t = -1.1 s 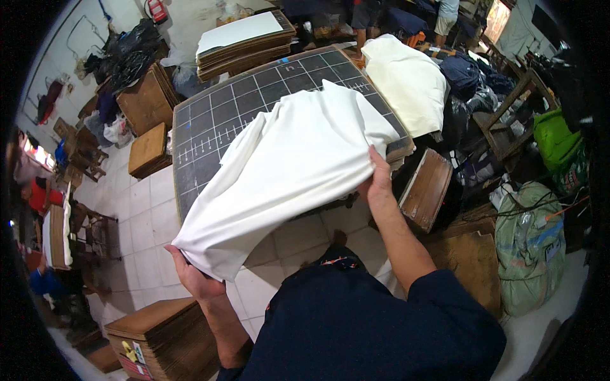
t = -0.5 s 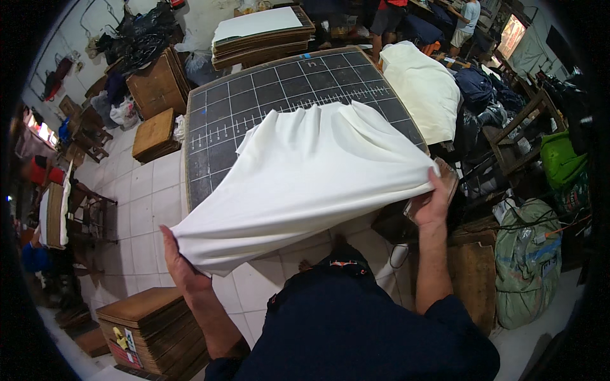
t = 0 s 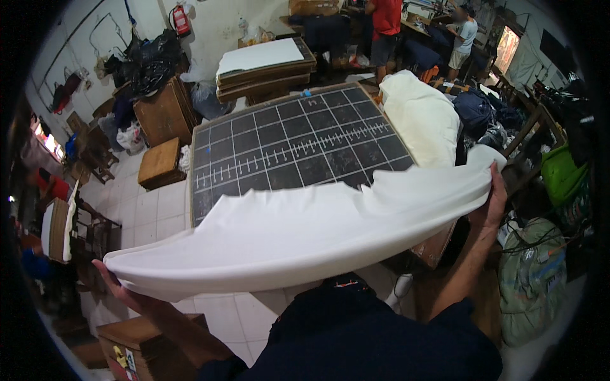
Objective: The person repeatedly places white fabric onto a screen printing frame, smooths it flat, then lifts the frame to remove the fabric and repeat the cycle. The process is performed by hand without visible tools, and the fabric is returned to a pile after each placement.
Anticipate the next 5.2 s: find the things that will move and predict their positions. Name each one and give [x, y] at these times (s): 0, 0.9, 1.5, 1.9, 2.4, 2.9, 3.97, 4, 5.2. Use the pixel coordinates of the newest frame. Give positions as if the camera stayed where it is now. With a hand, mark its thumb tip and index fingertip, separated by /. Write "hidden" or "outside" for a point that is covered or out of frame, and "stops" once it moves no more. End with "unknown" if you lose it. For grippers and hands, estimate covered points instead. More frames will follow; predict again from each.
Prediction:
white fabric panel: [300, 233] [281, 36] [286, 133] [286, 136] [290, 139] [291, 146] [295, 162] [295, 162] [295, 171]
left hand: [106, 271]/[105, 252] [112, 84]/[123, 78] [200, 170]/[197, 177] [196, 180]/[197, 187] [212, 195]/[204, 196] [211, 209]/[203, 207] [220, 239]/[204, 230] [221, 241]/[205, 231] [222, 257]/[208, 247]
right hand: [494, 164]/[482, 157] [427, 21]/[419, 19] [387, 116]/[385, 118] [389, 118]/[392, 124] [398, 128]/[403, 135] [413, 135]/[417, 142] [430, 159]/[429, 164] [431, 160]/[430, 164] [437, 177]/[436, 182]

